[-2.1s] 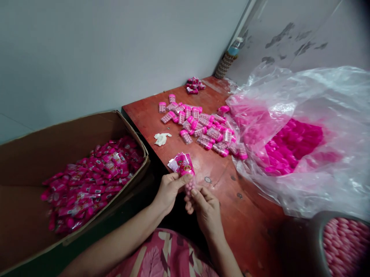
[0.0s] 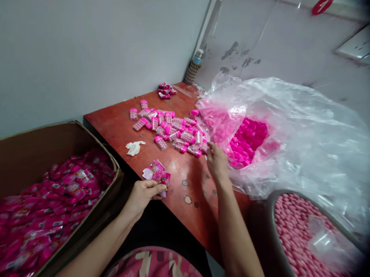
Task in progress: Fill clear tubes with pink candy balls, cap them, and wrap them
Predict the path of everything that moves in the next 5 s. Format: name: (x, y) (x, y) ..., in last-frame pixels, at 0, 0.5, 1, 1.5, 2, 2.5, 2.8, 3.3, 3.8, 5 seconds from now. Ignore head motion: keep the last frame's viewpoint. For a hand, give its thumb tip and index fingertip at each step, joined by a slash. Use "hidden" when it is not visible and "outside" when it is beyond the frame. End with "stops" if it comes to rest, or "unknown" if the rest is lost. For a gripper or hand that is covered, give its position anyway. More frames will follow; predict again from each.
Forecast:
clear candy tube with pink cap: (201, 164) (193, 174) (164, 198) (163, 194) (164, 195) (164, 192) (163, 194) (164, 193) (157, 195) hidden
pink printed wrapper sleeve: (164, 183) (156, 178) (155, 173) (161, 173) (162, 172) (163, 174) (163, 175) (167, 175) (158, 176) (50, 176)
left hand: (167, 186)/(165, 191) (154, 178)/(153, 178) (151, 174)/(153, 177) (158, 176)/(161, 185) (166, 184)/(166, 193) (169, 186)/(169, 195) (168, 189)/(169, 196) (168, 191)/(170, 200) (161, 187)/(162, 196) (153, 173)/(158, 169)
right hand: (207, 150)/(204, 143) (199, 171)/(200, 164) (167, 201)/(169, 197) (166, 195)/(166, 195) (166, 197)/(165, 201) (167, 195)/(167, 203) (165, 199)/(165, 206) (167, 195)/(164, 206) (166, 200)/(165, 199) (164, 177)/(163, 174)

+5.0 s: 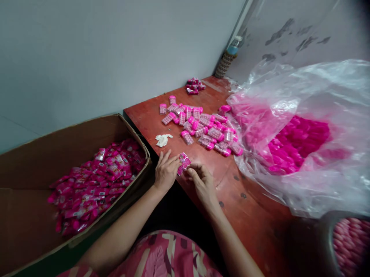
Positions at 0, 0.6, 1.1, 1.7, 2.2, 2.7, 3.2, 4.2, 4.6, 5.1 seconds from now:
clear candy tube with pink cap: (236, 148) (236, 148) (237, 148) (237, 169) (233, 168) (200, 189) (199, 186) (202, 185) (202, 188) (199, 187)
pink printed wrapper sleeve: (184, 163) (188, 170) (187, 171) (204, 181) (197, 183) (183, 167) (187, 169) (188, 169) (189, 169) (196, 167)
left hand: (180, 164)/(184, 162) (184, 170)/(185, 163) (189, 174)/(188, 178) (206, 184)/(206, 188) (199, 180)/(197, 184) (182, 165)/(182, 166) (188, 168)/(187, 170) (188, 168)/(187, 169) (190, 169)/(188, 171) (197, 172)/(197, 177)
right hand: (191, 170)/(190, 167) (194, 167)/(196, 160) (231, 145)/(236, 143) (213, 180)/(213, 167) (224, 168)/(235, 167) (199, 193)/(196, 202) (197, 188)/(193, 197) (199, 187)/(194, 193) (200, 190)/(196, 197) (197, 189)/(193, 197)

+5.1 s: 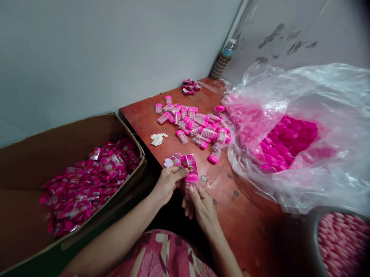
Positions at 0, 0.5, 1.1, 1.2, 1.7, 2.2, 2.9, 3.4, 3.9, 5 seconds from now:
pink printed wrapper sleeve: (189, 165) (190, 170) (179, 168) (183, 173) hidden hidden hidden hidden hidden hidden
clear candy tube with pink cap: (215, 155) (215, 155) (215, 155) (215, 155) (215, 155) (215, 155) (215, 156) (190, 185) (189, 183) (191, 179)
pink printed wrapper sleeve: hidden hidden hidden hidden (175, 162) (180, 161) (179, 173) (177, 165) (183, 166) (189, 167)
left hand: (190, 170)/(189, 174) (195, 179)/(194, 183) (186, 178)/(186, 183) (189, 182)/(188, 189) (169, 166)/(168, 155) (177, 166)/(182, 161) (184, 173)/(182, 177) (177, 162)/(176, 164) (185, 165)/(184, 175) (194, 177)/(192, 184)
right hand: (189, 186)/(186, 194) (190, 188)/(189, 196) (191, 192)/(186, 187) (190, 190)/(187, 189) (190, 180)/(188, 184) (188, 169)/(191, 163) (224, 159)/(213, 151) (187, 188)/(185, 190) (186, 183)/(186, 188) (188, 190)/(193, 186)

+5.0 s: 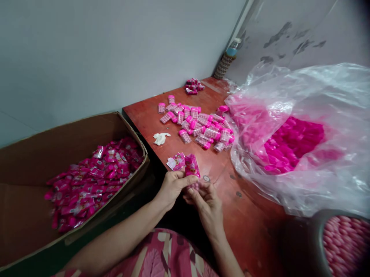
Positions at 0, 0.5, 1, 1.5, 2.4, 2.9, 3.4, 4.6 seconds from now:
clear candy tube with pink cap: (194, 178) (190, 180) (185, 184) (178, 179) (165, 171) hidden hidden hidden
pink printed wrapper sleeve: (192, 166) (189, 169) (185, 176) (178, 172) (165, 165) hidden hidden hidden
clear candy tube with pink cap: (220, 145) (220, 145) (220, 145) (220, 145) (220, 145) (220, 145) (220, 145) (230, 151)
left hand: (197, 176)/(195, 183) (194, 178)/(192, 185) (192, 182)/(189, 189) (193, 187)/(192, 189) (170, 173)/(172, 176) (173, 164)/(173, 154) (179, 163)/(183, 155) (178, 160)/(176, 162)
right hand: (191, 189)/(195, 186) (189, 191)/(193, 188) (189, 189)/(197, 176) (169, 192)/(180, 178) (170, 179)/(171, 169) (189, 175)/(187, 169) (188, 163)/(193, 155) (225, 157)/(227, 155)

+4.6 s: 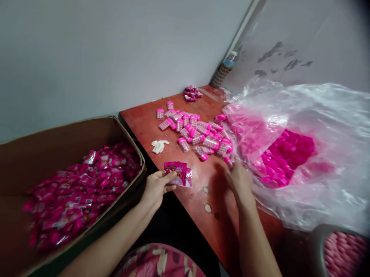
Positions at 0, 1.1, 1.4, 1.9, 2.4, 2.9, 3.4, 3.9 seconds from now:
clear candy tube with pink cap: (229, 162) (187, 197) (188, 193) (190, 193) (188, 192) (190, 190) (185, 188) (184, 184)
pink printed wrapper sleeve: (175, 173) (176, 173) (177, 172) (179, 173) (184, 174) (188, 175) (182, 175) (182, 178)
left hand: (177, 172)/(175, 173) (177, 170)/(177, 173) (179, 171)/(179, 173) (181, 172)/(180, 175) (184, 173)/(184, 184) (193, 187)/(190, 194) (188, 183)/(185, 190) (188, 188)/(186, 196)
right hand: (224, 168)/(225, 165) (182, 197)/(183, 200) (185, 193)/(185, 196) (187, 192)/(186, 196) (185, 192)/(183, 196) (187, 193)/(184, 201) (189, 196)/(190, 193) (189, 195)/(191, 191)

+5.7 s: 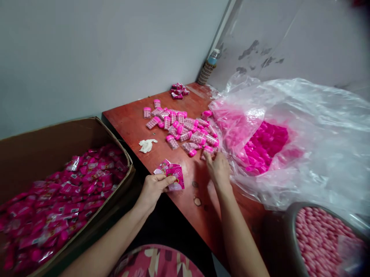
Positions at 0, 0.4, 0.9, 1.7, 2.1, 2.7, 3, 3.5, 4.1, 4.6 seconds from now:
clear candy tube with pink cap: (207, 153) (211, 152) (180, 184) (178, 184) (178, 183) (163, 182) hidden hidden hidden hidden
pink printed wrapper sleeve: (175, 178) (170, 175) (168, 171) (175, 169) (176, 171) (161, 176) hidden hidden hidden hidden
clear candy tube with pink cap: (188, 148) (188, 148) (188, 148) (188, 148) (188, 148) (188, 148) (188, 148) (188, 148) (188, 148) (177, 154)
pink printed wrapper sleeve: hidden hidden hidden hidden hidden (172, 174) (172, 174) (181, 172) (172, 176) (159, 173)
left hand: (176, 176)/(175, 181) (167, 169)/(166, 174) (165, 165)/(165, 165) (181, 177)/(179, 183) (182, 182)/(181, 190) (167, 185)/(170, 191) (167, 177)/(167, 164) (179, 179)/(184, 172) (174, 176)/(174, 180) (160, 169)/(160, 173)
right hand: (205, 153)/(211, 155) (210, 156)/(215, 156) (181, 190)/(178, 197) (179, 190)/(175, 197) (181, 188)/(177, 197) (176, 188)/(177, 187) (191, 184)/(190, 185) (188, 176)/(191, 170) (199, 155)/(193, 150) (183, 153)/(176, 148)

